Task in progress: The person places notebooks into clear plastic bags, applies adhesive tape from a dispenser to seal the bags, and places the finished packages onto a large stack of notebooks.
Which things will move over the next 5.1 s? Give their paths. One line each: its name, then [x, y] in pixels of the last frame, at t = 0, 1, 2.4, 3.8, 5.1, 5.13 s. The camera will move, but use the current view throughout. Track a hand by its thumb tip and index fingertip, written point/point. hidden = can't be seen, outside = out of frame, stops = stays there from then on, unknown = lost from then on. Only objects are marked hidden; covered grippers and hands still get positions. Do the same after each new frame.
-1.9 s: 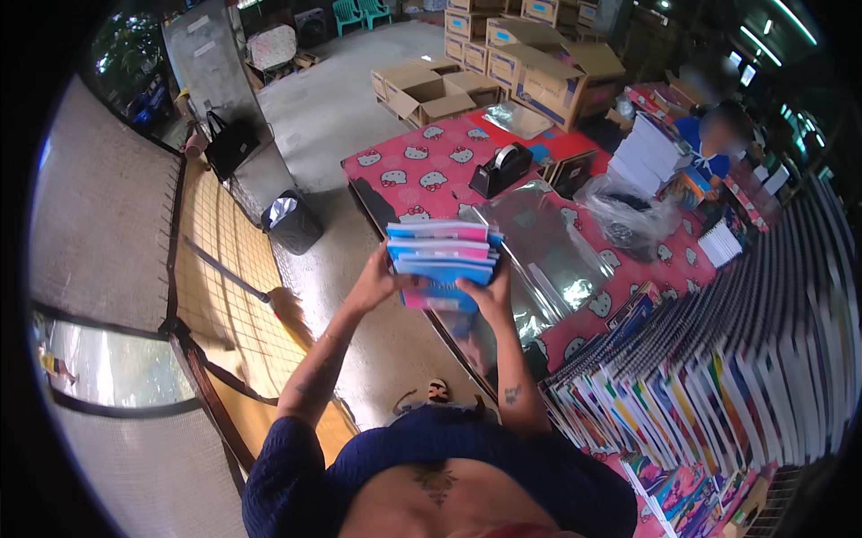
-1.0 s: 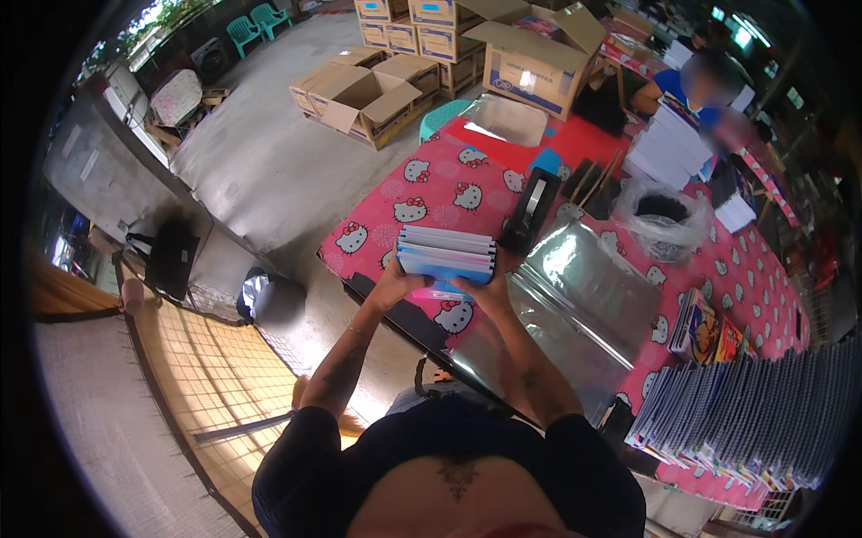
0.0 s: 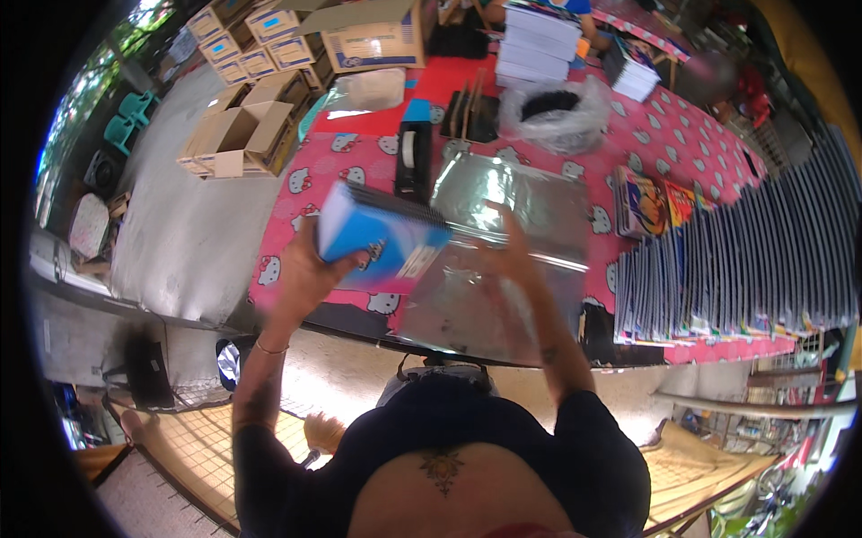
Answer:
bundle of spiral notebooks with blue and purple covers: [381, 239] [513, 254] [521, 253] [508, 250] [521, 250] [521, 250]
clear plastic wrapping sheet: [512, 222] [512, 222] [519, 235] [499, 234] [513, 239] [513, 238]
left hand: [364, 258]/[335, 229] [465, 292]/[451, 271] [527, 197]/[526, 190] [510, 262]/[516, 249] [405, 200]/[407, 203] [405, 201]/[407, 203]
right hand: [472, 247]/[486, 201] [551, 318]/[547, 305] [497, 299]/[504, 270] [573, 238]/[585, 226] [526, 297]/[534, 267] [526, 296]/[533, 266]

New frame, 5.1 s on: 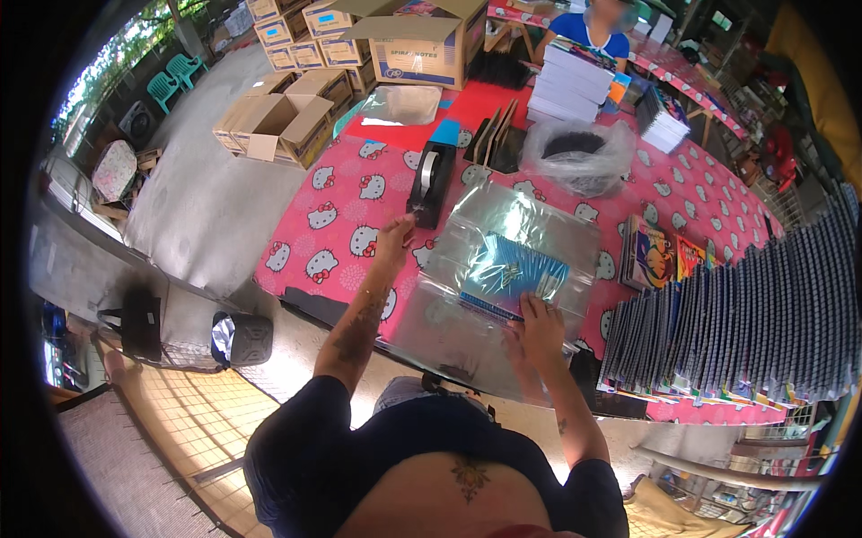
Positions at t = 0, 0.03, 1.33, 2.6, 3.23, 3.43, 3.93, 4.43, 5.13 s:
clear plastic wrapping sheet: [512, 266] [513, 266] [516, 264] [517, 262] [510, 255] [528, 260] [522, 262] [518, 259] [516, 272]
left hand: [412, 212]/[413, 215] [411, 212]/[413, 215] [507, 320]/[511, 299] [413, 210]/[419, 216] [486, 218]/[494, 211] [500, 220]/[503, 216] [541, 238]/[538, 181] [510, 243]/[523, 214] [500, 271]/[508, 243]
right hand: [512, 324]/[524, 296] [512, 324]/[524, 295] [525, 257]/[534, 244] [510, 270]/[520, 241] [503, 260]/[519, 219] [565, 287]/[593, 247] [540, 287]/[545, 254] [549, 244]/[539, 233] [536, 272]/[540, 259]

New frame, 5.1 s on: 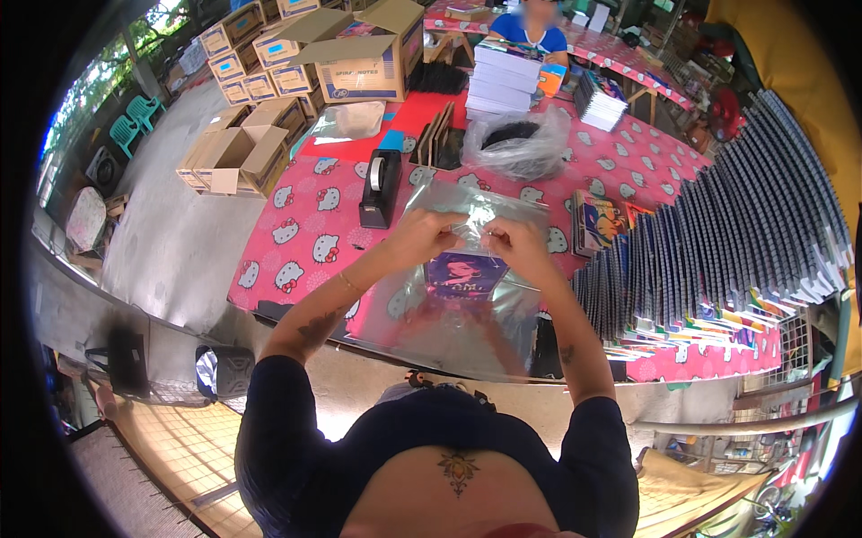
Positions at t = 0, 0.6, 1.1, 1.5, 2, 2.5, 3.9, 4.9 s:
clear plastic wrapping sheet: [467, 252] [479, 243] [459, 245] [476, 244] [463, 249] [485, 242] [457, 241] [478, 249]
left hand: [452, 252]/[456, 227] [401, 194]/[396, 191] [357, 220]/[357, 223] [472, 221]/[464, 217] [477, 252]/[478, 215] [422, 270]/[411, 237] [445, 216]/[456, 206] [480, 213]/[482, 206]
right hand: [485, 248]/[488, 236] [486, 231]/[488, 222] [485, 233]/[487, 222] [491, 233]/[492, 222] [485, 246]/[497, 220] [505, 274]/[510, 252] [462, 274]/[474, 245] [483, 220]/[492, 211]

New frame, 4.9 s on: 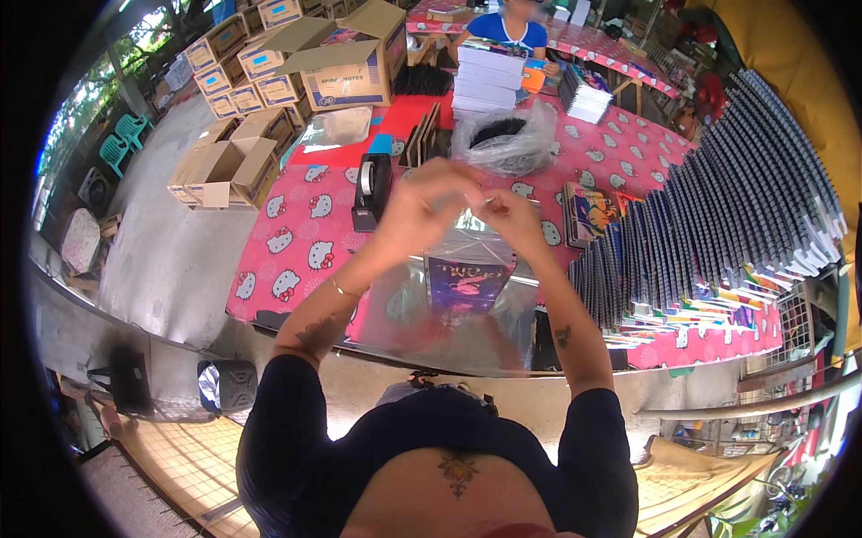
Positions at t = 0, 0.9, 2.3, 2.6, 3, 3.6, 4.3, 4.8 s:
bundle of spiral notebooks with blue and purple covers: [469, 273] [461, 280] [468, 268] [463, 270] [470, 270] [463, 268] [315, 232] [291, 187]
clear plastic wrapping sheet: [470, 245] [465, 262] [470, 258] [464, 259] [471, 261] [464, 257] [317, 233] [291, 187]
left hand: [470, 208]/[471, 201] [447, 267]/[456, 247] [354, 213]/[351, 216] [359, 203]/[360, 210] [350, 218]/[346, 219] [461, 234]/[467, 240] [295, 235]/[290, 229] [276, 199]/[267, 191]
right hand: [474, 216]/[482, 207] [485, 269]/[482, 251] [493, 238]/[494, 227] [487, 240]/[489, 228] [493, 241]/[495, 228] [483, 239]/[489, 219] [495, 283]/[504, 256] [542, 334]/[549, 312]

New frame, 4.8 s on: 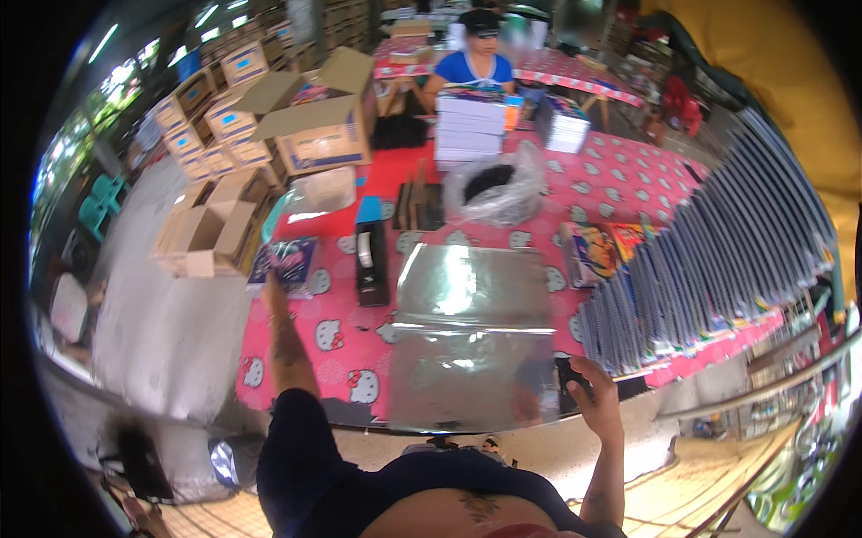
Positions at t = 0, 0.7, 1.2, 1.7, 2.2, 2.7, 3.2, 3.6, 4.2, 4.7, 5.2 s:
bundle of spiral notebooks with blue and purple covers: hidden [791, 198] [792, 196] [796, 198] [806, 182] [806, 129] [708, 137] [343, 319] [326, 345] stops
left hand: [270, 278]/[260, 270] [752, 202]/[794, 148] [732, 188]/[775, 136] [732, 186]/[777, 127] [773, 167]/[773, 107] [802, 112]/[777, 71] [716, 93]/outside [331, 353]/[312, 324] [324, 369]/[295, 332] [322, 377]/[299, 344] [320, 374]/[298, 341]
right hand: [570, 385]/[574, 364] [808, 253]/[812, 232] [820, 253]/[828, 214] [821, 265]/[833, 227] [830, 242]/[834, 211] unknown

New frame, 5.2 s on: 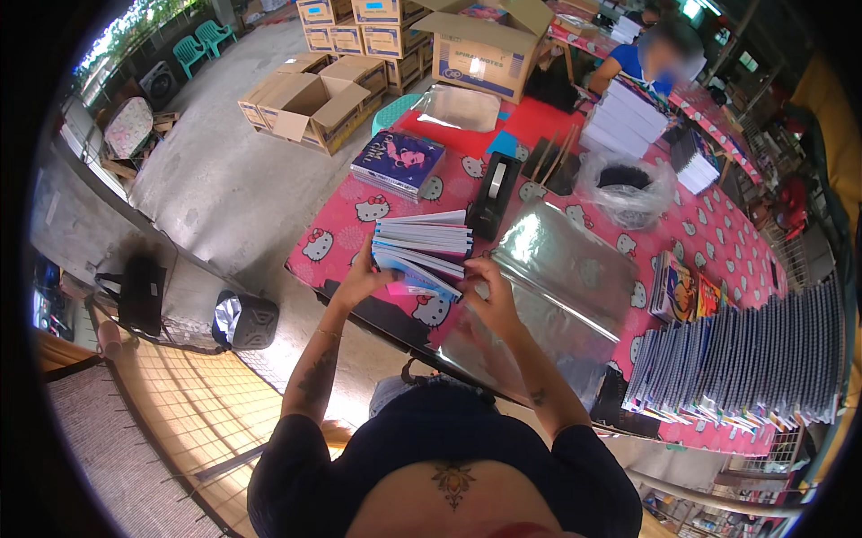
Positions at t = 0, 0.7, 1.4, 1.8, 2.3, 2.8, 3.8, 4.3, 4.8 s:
bundle of spiral notebooks with blue and purple covers: [422, 253] [422, 256] [430, 259] [505, 280] [562, 301] stops
left hand: [399, 276]/[388, 233] [400, 273]/[398, 244] [415, 277]/[416, 228] [488, 271]/[474, 259] [554, 290]/[517, 283] [522, 273]/[499, 269] [488, 275]/[489, 270] [546, 225]/[546, 220] [580, 244]/[585, 238]
right hand: [464, 289]/[467, 264] [431, 274]/[455, 234] [431, 283]/[452, 239] [539, 308]/[536, 294] [593, 310]/[590, 320] [598, 324]/[593, 328] [621, 345]/[626, 331] [529, 338]/[547, 313] [531, 340]/[547, 315]

